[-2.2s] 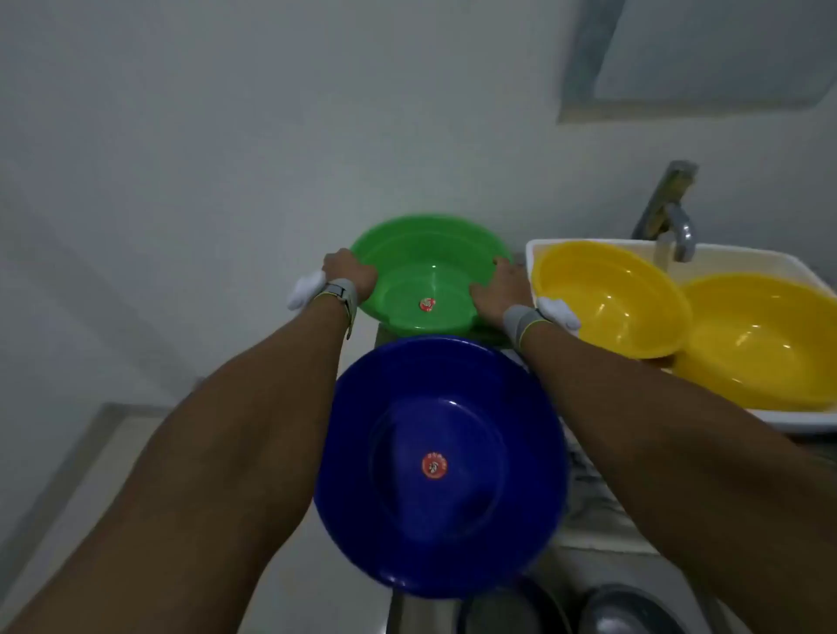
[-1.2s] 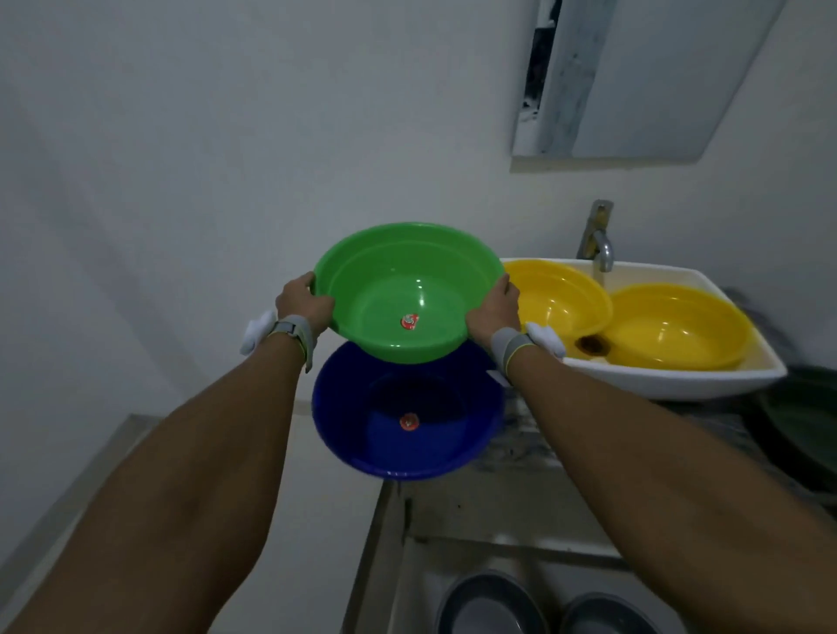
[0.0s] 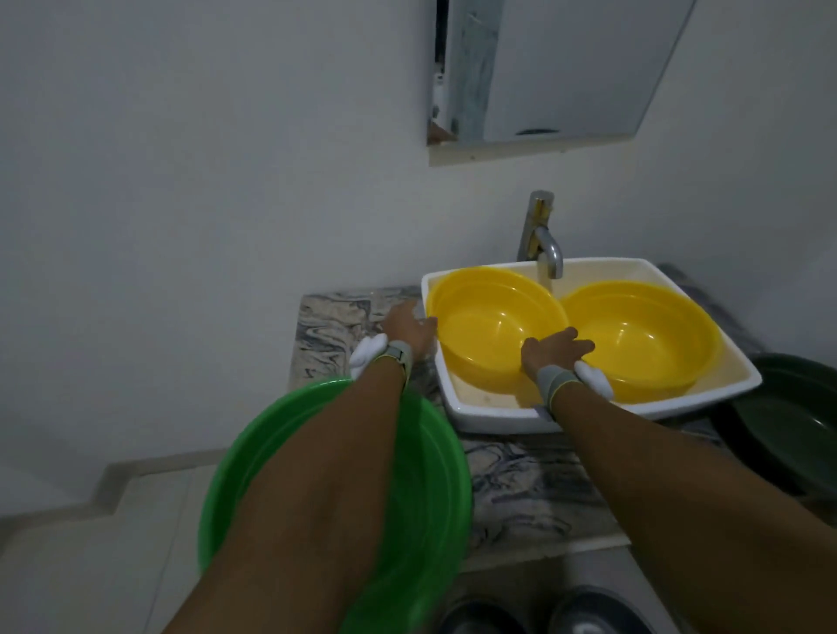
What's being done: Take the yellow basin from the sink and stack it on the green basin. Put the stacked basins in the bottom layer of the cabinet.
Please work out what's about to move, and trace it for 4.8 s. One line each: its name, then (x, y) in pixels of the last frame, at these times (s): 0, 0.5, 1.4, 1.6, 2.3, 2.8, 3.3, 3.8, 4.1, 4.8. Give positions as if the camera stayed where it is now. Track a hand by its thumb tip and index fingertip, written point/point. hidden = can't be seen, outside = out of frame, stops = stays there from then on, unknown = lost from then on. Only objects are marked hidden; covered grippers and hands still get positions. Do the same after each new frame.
bright green plastic basin: (392, 503) (392, 503) (392, 503) (392, 503) (392, 503) (392, 503) (392, 503) (392, 503) (392, 503) (321, 563)
yellow plastic basin: (497, 323) (515, 319) (625, 335) (633, 330) outside outside outside (654, 432) (355, 497) (324, 537)
yellow plastic basin: (640, 336) (640, 336) (640, 336) (608, 385) hidden hidden hidden hidden hidden hidden
dark green plastic basin: (789, 422) (789, 422) (789, 422) (789, 422) (789, 422) outside outside (605, 491) (370, 547) outside
left hand: (434, 314)/(413, 301) (455, 329)/(449, 331) (576, 339)/(553, 312) (583, 331)/(560, 305) (826, 392)/(784, 354) (798, 444)/(765, 398) outside (582, 506)/(518, 429) (270, 582)/(232, 498) (210, 580)/(196, 531)
right hand: (538, 345)/(571, 336) (570, 346)/(590, 329) (682, 367)/(717, 340) (692, 355)/(730, 330) outside outside outside (738, 462)/(783, 394) (433, 507)/(484, 438) (434, 532)/(465, 482)

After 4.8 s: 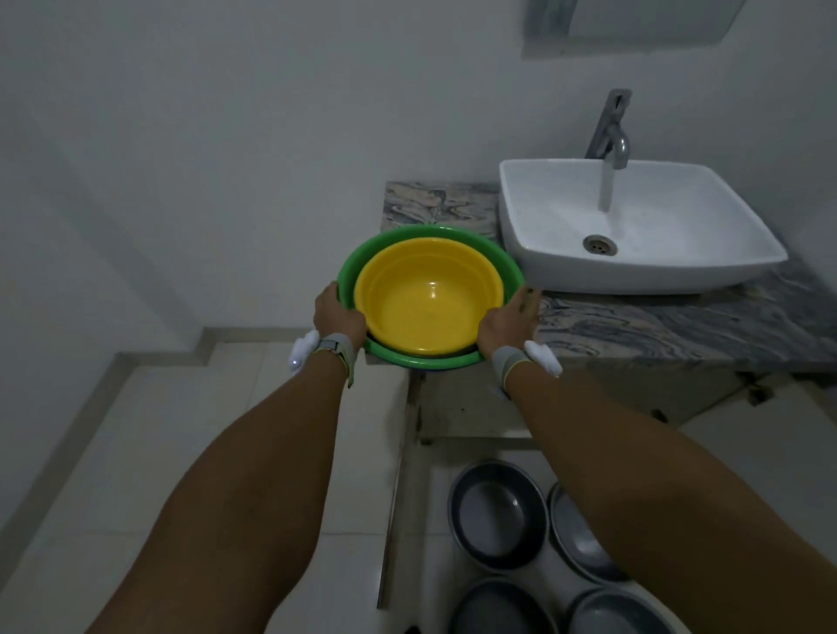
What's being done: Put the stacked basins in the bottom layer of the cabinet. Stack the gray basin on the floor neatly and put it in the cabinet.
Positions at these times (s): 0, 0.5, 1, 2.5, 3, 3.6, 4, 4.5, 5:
bright green plastic basin: (430, 301) (467, 365) (542, 481) (479, 374) (480, 381) stops
yellow plastic basin: (429, 295) (497, 399) (588, 533) (477, 381) stops
dark green plastic basin: (483, 398) (496, 464) (589, 592) hidden hidden hidden hidden hidden hidden
gray plastic basin: (498, 514) (498, 514) (498, 514) (498, 514) (498, 514) (479, 482) (572, 479) (599, 527) (615, 551)
left hand: (355, 308)/(341, 287) (410, 445)/(375, 396) (516, 580)/(477, 527) (441, 386)/(433, 379) (468, 499)/(452, 482) (456, 534)/(446, 514) (536, 509)/(534, 489) (566, 526)/(569, 515) (541, 552)/(527, 536)
right hand: (502, 310)/(527, 286) (595, 426)/(612, 385) (679, 558)/(692, 512) (512, 391)/(524, 380) (520, 488)/(527, 471) (535, 532)/(544, 514) (621, 541)/(642, 525) (641, 568)/(660, 551) (602, 551)/(611, 529)

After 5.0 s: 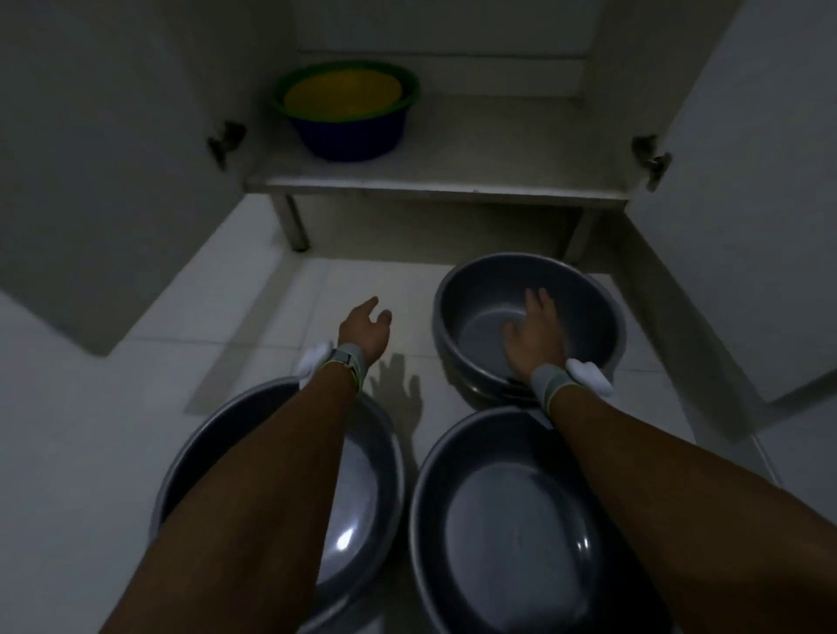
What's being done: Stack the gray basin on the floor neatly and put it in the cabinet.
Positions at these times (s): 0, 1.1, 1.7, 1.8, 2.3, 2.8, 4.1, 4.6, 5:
gray plastic basin: (333, 497) (344, 345) (532, 306) (527, 320) (529, 335) (530, 394) (530, 394) (530, 394) (526, 400)
gray plastic basin: (530, 529) (530, 529) (530, 529) (530, 529) (530, 529) (536, 567) (534, 305) (520, 330) (524, 323)
left hand: (387, 309)/(375, 298) (208, 374)/(201, 325) (444, 264)/(459, 261) (446, 280)/(459, 285) (451, 314)/(445, 303) (448, 490)/(448, 466) (441, 261)/(448, 243) (440, 285)/(444, 271) (446, 327)/(427, 308)
right hand: (508, 320)/(531, 288) (451, 350)/(459, 303) (628, 318)/(635, 288) (612, 334)/(621, 307) (601, 356)/(612, 341) (655, 535)/(655, 501) (632, 288)/(621, 263) (613, 320)/(607, 293) (598, 363)/(597, 352)

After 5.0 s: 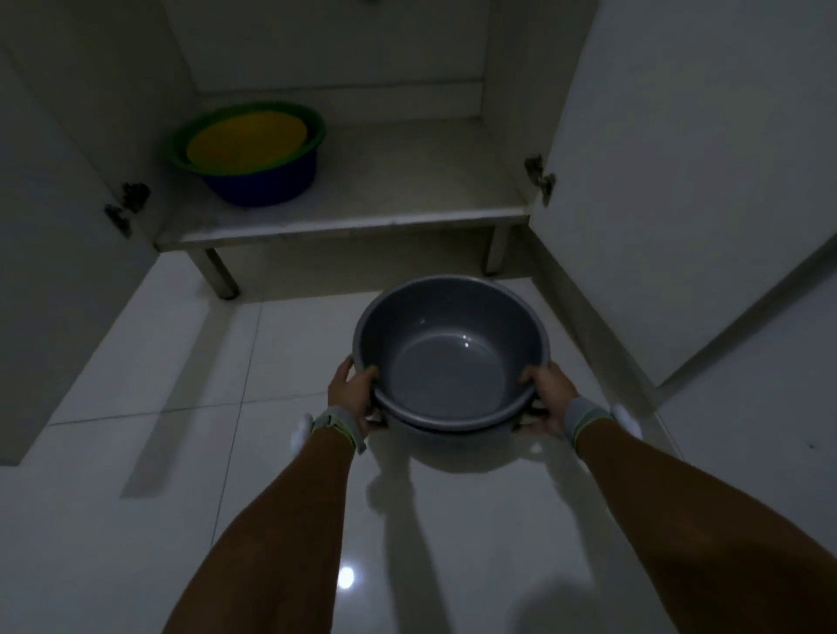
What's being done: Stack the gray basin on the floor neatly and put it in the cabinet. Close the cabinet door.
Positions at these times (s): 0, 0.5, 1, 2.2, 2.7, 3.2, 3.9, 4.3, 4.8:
gray plastic basin: (451, 437) (435, 247) (401, 164) (412, 161) (412, 161) (412, 161) (412, 161) hidden hidden
gray plastic basin: (451, 353) (432, 192) (407, 121) (410, 99) stops
wooden cabinet door: (63, 261) (63, 261) (63, 261) (63, 261) outside outside (146, 105) (168, 82) (148, 64)
left hand: (380, 370)/(362, 352) (350, 196)/(339, 187) (340, 105)/(347, 124) outside/(1, 291) outside outside (262, 169)/(275, 176) (304, 123)/(341, 127) (314, 108)/(338, 115)
right hand: (518, 381)/(518, 369) (508, 205)/(508, 200) (460, 110)/(462, 129) outside/(20, 118) outside outside outside/(245, 32) outside/(311, 24) outside/(314, 14)

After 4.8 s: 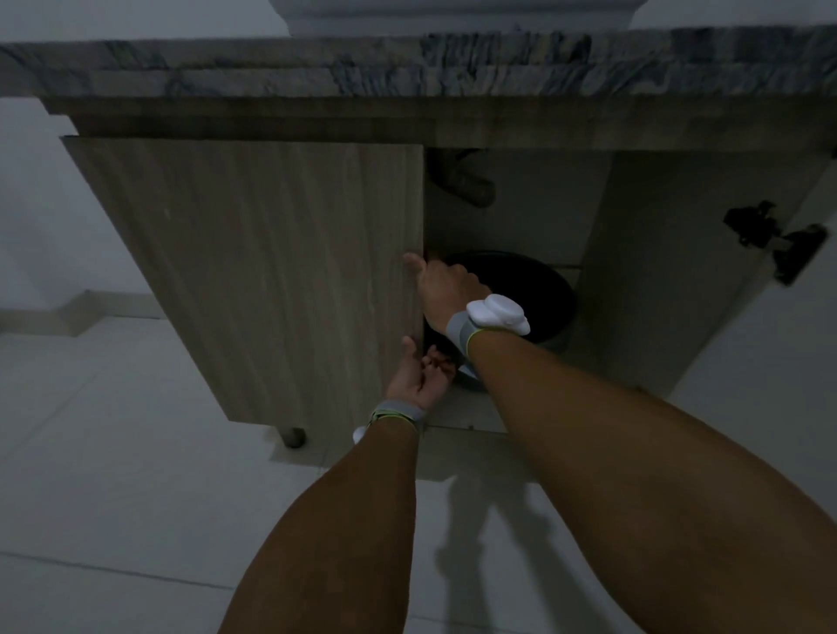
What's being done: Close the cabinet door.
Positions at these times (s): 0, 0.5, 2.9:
wooden cabinet door: (778, 366) (778, 366) (602, 364)
left hand: (410, 334)/(433, 351) (432, 368)/(425, 392) (481, 452)/(450, 449)
right hand: (411, 250)/(427, 269) (531, 328)/(523, 357) (450, 502)/(414, 500)

